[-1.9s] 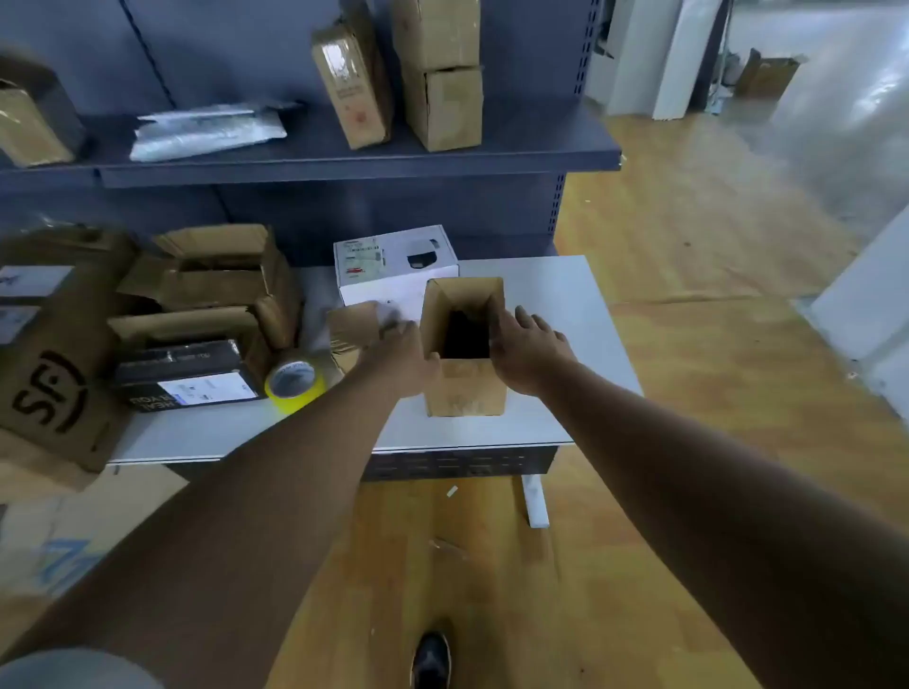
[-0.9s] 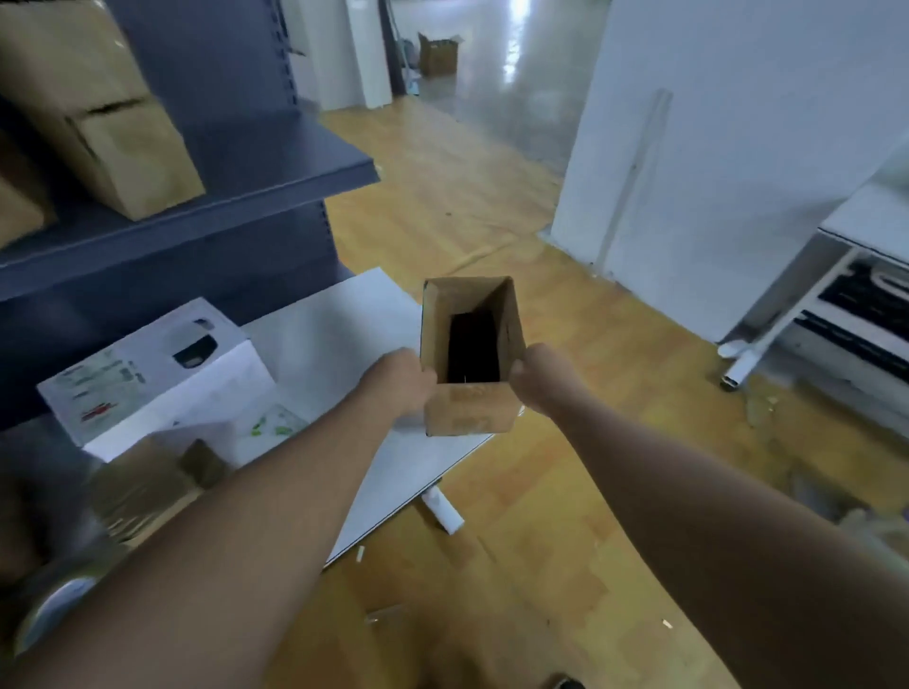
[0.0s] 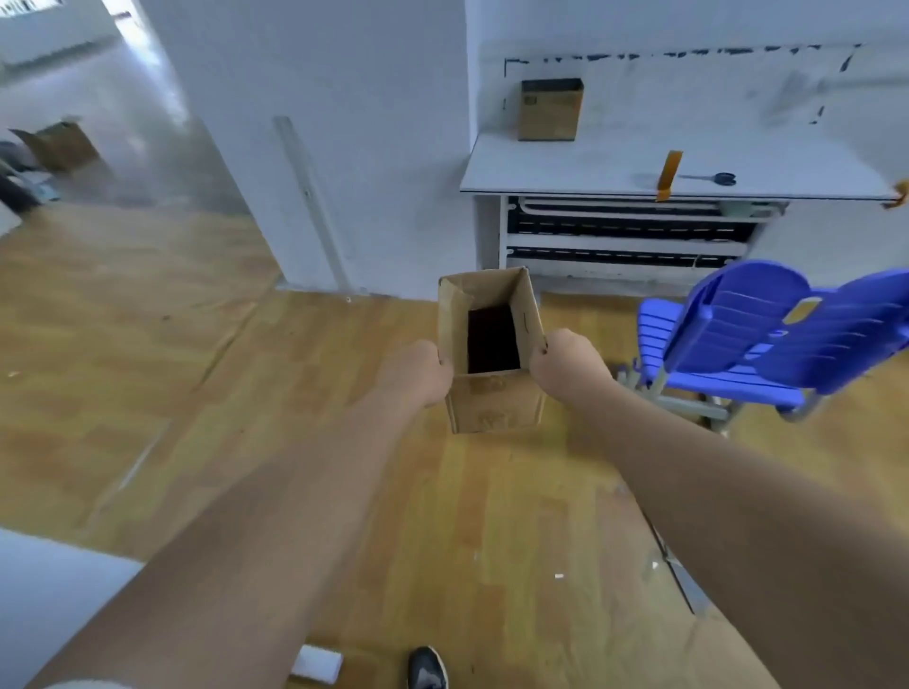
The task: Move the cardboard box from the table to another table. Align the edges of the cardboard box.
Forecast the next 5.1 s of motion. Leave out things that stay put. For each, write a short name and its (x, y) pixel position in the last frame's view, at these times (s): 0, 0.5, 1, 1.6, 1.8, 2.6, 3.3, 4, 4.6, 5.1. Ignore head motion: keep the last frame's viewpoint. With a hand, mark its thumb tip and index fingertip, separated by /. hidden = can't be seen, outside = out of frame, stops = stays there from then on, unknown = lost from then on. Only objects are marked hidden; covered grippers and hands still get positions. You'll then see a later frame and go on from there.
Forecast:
tall open plain cardboard box: (491, 352) (484, 276) (539, 212) (594, 140) (607, 124) (651, 89) (659, 84) (688, 84) (690, 115) (702, 130)
left hand: (438, 357)/(429, 379) (443, 271)/(432, 290) (506, 205)/(498, 220) (566, 134)/(563, 148) (586, 115)/(580, 132) (634, 84)/(627, 97) (642, 83)/(639, 89) (668, 86)/(664, 92) (674, 98)/(667, 112) (683, 109)/(677, 123)
right hand: (543, 355)/(545, 370) (528, 268)/(529, 287) (577, 213)/(575, 224) (624, 144)/(624, 144) (637, 128)/(635, 127) (678, 91)/(673, 98) (687, 87)/(685, 90) (709, 86)/(715, 92) (719, 96)/(714, 107) (730, 108)/(735, 117)

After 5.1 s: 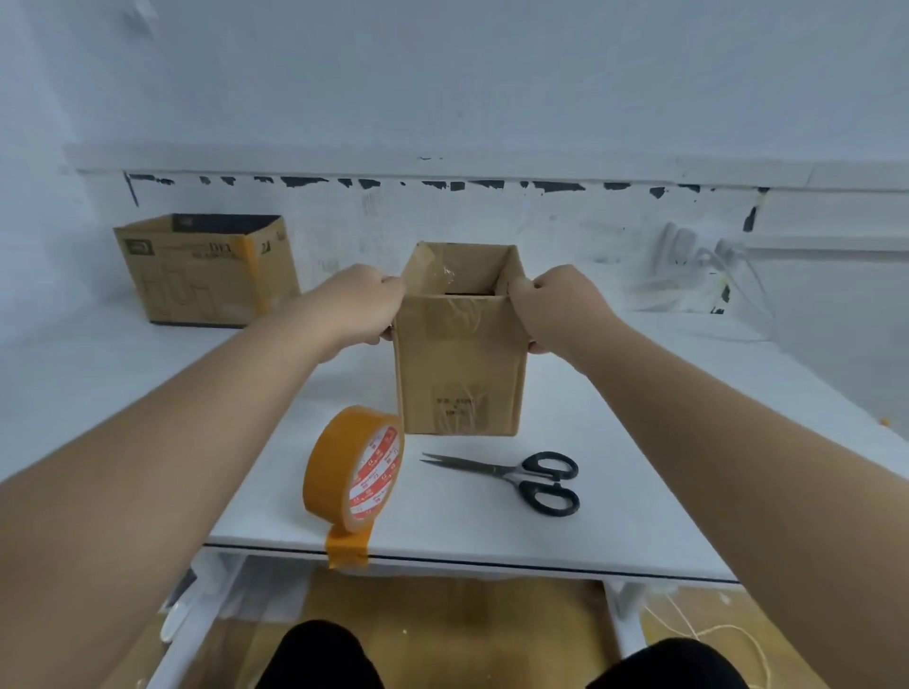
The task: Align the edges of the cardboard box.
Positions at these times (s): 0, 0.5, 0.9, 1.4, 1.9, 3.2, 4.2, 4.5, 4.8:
tall open plain cardboard box: (460, 341) (461, 342) (462, 344) (462, 343) (470, 350) stops
left hand: (394, 283)/(397, 317) (396, 282)/(398, 320) (401, 273)/(397, 325) (393, 301)/(421, 273) (420, 304)/(438, 291) (425, 332)/(439, 301) (430, 339)/(441, 296) (430, 343)/(442, 294) (426, 320)/(441, 298)
right hand: (525, 288)/(538, 313) (524, 285)/(522, 304) (526, 282)/(518, 306) (459, 262)/(448, 246) (429, 309)/(430, 311) (426, 332)/(444, 312) (421, 338)/(440, 310) (425, 337)/(444, 309) (430, 311)/(446, 316)

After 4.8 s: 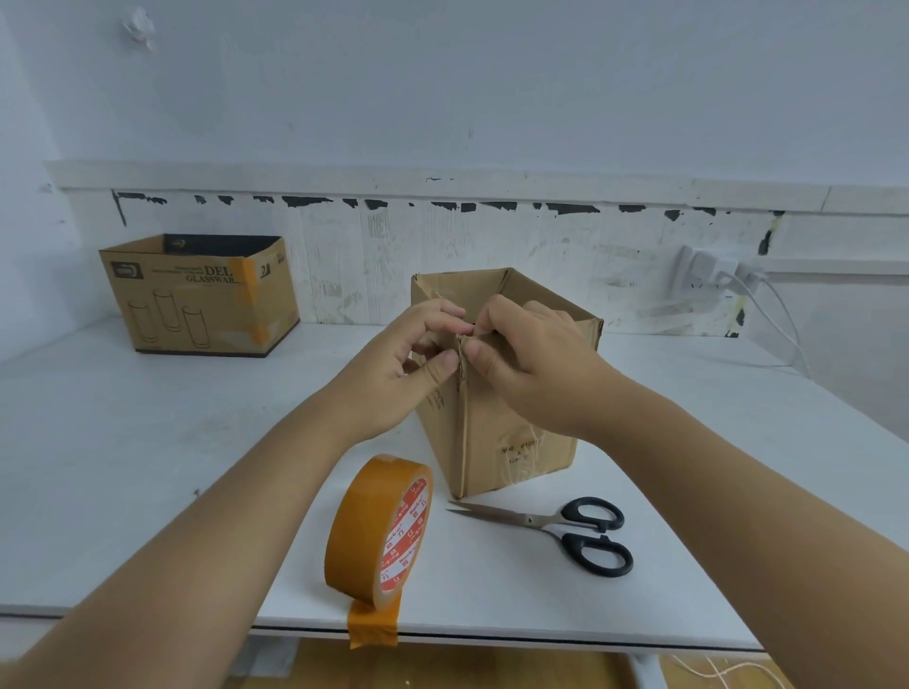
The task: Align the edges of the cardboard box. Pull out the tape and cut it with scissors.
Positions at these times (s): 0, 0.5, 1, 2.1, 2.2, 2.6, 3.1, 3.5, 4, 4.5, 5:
orange tape roll: (378, 530) (378, 530) (378, 530) (378, 530) (378, 530) (377, 528) (384, 509) (385, 505) (384, 505) (388, 497) (379, 492)
left hand: (459, 354)/(475, 330) (462, 343)/(478, 335) (458, 381)/(477, 325) (451, 359)/(466, 288) (442, 351)/(448, 287) (363, 439)/(383, 409) (348, 657)/(369, 661) (360, 627)/(387, 631) (357, 656)/outside (348, 687)/outside outside
right hand: (466, 345)/(484, 350) (463, 346)/(484, 347) (460, 380)/(480, 345) (473, 365)/(480, 323) (474, 369)/(474, 318) (400, 522)/(406, 516) (352, 579)/(383, 584) (359, 583)/(379, 586) (372, 590)/(386, 584) (377, 569)/(401, 579) (375, 571)/(399, 580)

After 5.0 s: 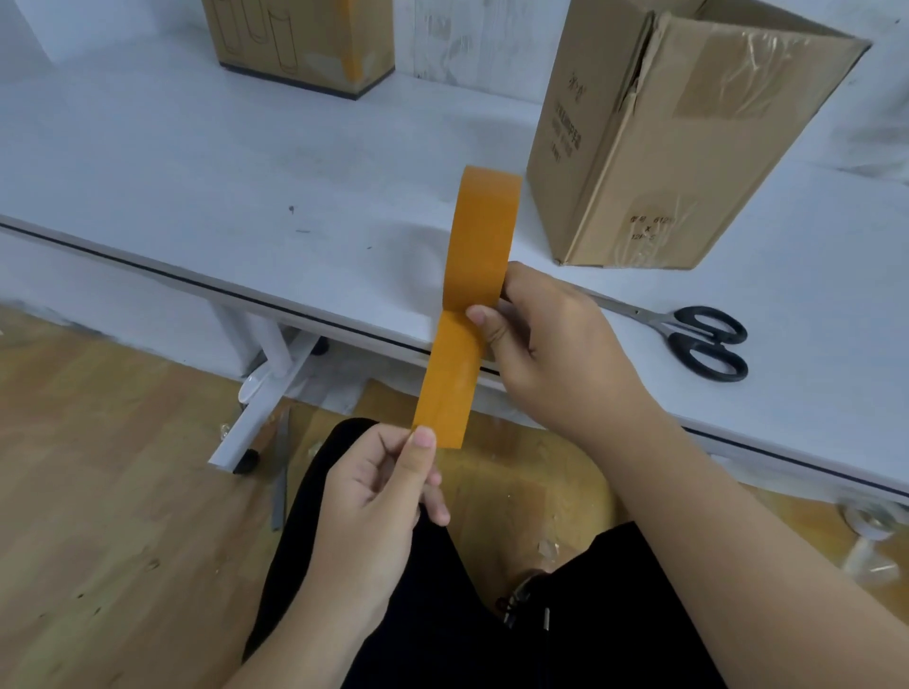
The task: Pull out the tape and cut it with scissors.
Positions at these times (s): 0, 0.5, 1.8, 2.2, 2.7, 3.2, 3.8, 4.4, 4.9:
orange tape roll: (481, 240) (482, 242) (482, 246) (479, 248) (479, 247) (486, 250) (488, 250) (496, 252) (495, 250)
black-handled scissors: (662, 324) (662, 324) (662, 324) (662, 324) (662, 324) (653, 327) (635, 431) (618, 435) (583, 424)
left hand: (429, 427)/(433, 476) (448, 418)/(447, 449) (460, 399)/(456, 421) (458, 401)/(451, 427) (461, 400)/(454, 422) (467, 400)/(459, 429) (449, 400)/(456, 430) (469, 403)/(466, 424) (467, 408)/(465, 425)
right hand: (473, 304)/(494, 321) (473, 310)/(474, 310) (480, 318)/(470, 289) (491, 327)/(482, 285) (703, 326)/(649, 283) (701, 344)/(697, 335) (690, 459)/(676, 430) (650, 455)/(668, 438) (612, 434)/(634, 436)

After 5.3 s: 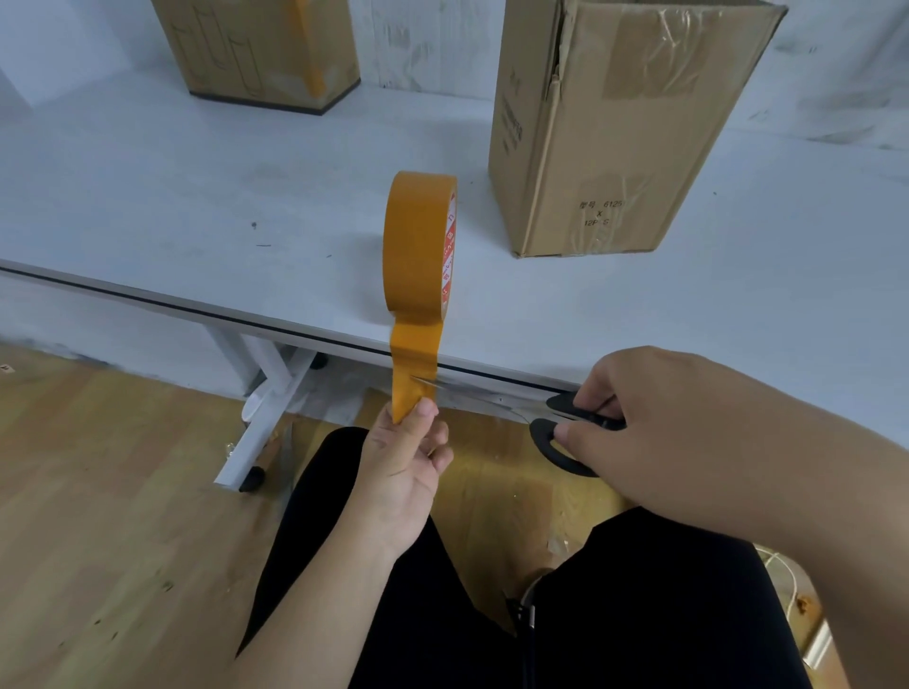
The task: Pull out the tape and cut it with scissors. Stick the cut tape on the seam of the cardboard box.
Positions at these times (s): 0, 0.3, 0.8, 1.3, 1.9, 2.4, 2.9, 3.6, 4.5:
tall open plain cardboard box: (615, 118) (615, 118) (615, 118) (615, 118) (615, 118) (615, 118) (615, 118) (591, 136) (591, 143)
black-handled scissors: (530, 408) (518, 405) (484, 402) (511, 423) (600, 320) (577, 314) stops
small piece of orange tape: hidden hidden hidden (374, 436) (468, 331) (521, 261) (569, 152) (562, 39) (562, 48)
left hand: (438, 411)/(429, 406) (438, 409)/(430, 410) (433, 411)/(428, 424) (370, 449)/(374, 468) (452, 337)/(474, 324) (526, 282)/(534, 213) (583, 148)/(579, 125) (559, 29)/(556, 56) (552, 41)/(543, 69)
right hand: (552, 415)/(581, 413) (537, 412)/(568, 413) (501, 405)/(535, 408) (539, 415)/(555, 399) (640, 321)/(633, 302) (627, 274)/(622, 249) (571, 130)/(571, 169) (575, 27)/(581, 54) (572, 29)/(588, 58)

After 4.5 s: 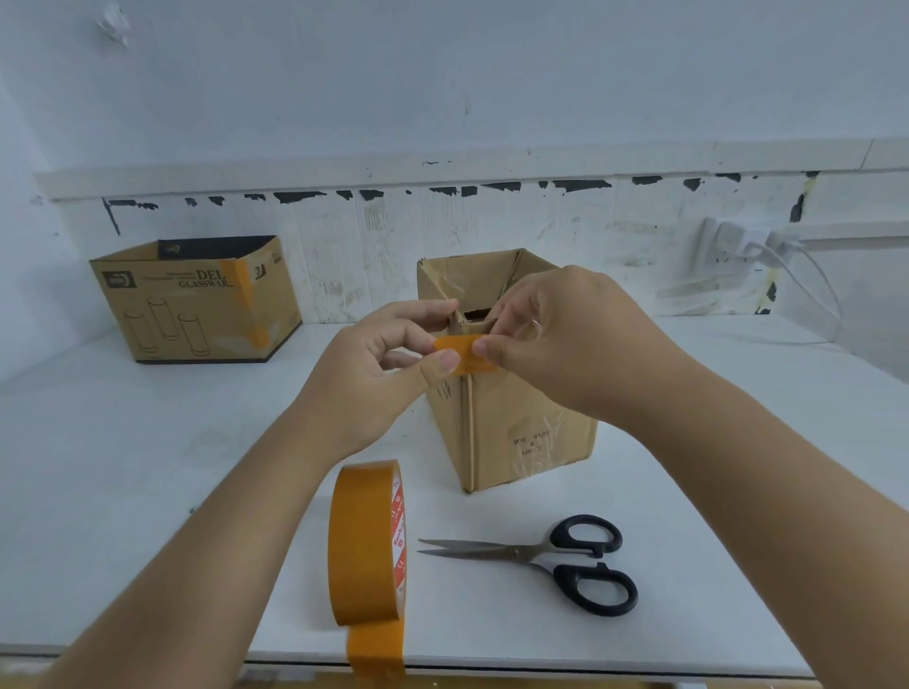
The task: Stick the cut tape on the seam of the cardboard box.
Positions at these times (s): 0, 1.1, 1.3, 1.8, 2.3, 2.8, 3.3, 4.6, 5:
left hand: (455, 353)/(453, 370) (458, 351)/(454, 354) (460, 351)/(456, 349) (460, 348)/(455, 321) (454, 344)/(453, 306) (447, 323)/(453, 307) (442, 330)/(452, 308) (449, 324)/(469, 308) (449, 322)/(482, 313)
right hand: (469, 341)/(487, 354) (467, 337)/(493, 347) (467, 337)/(495, 345) (467, 339)/(493, 342) (473, 340)/(495, 346) (467, 328)/(495, 338) (471, 335)/(497, 344) (470, 325)/(471, 322) (471, 324)/(472, 326)

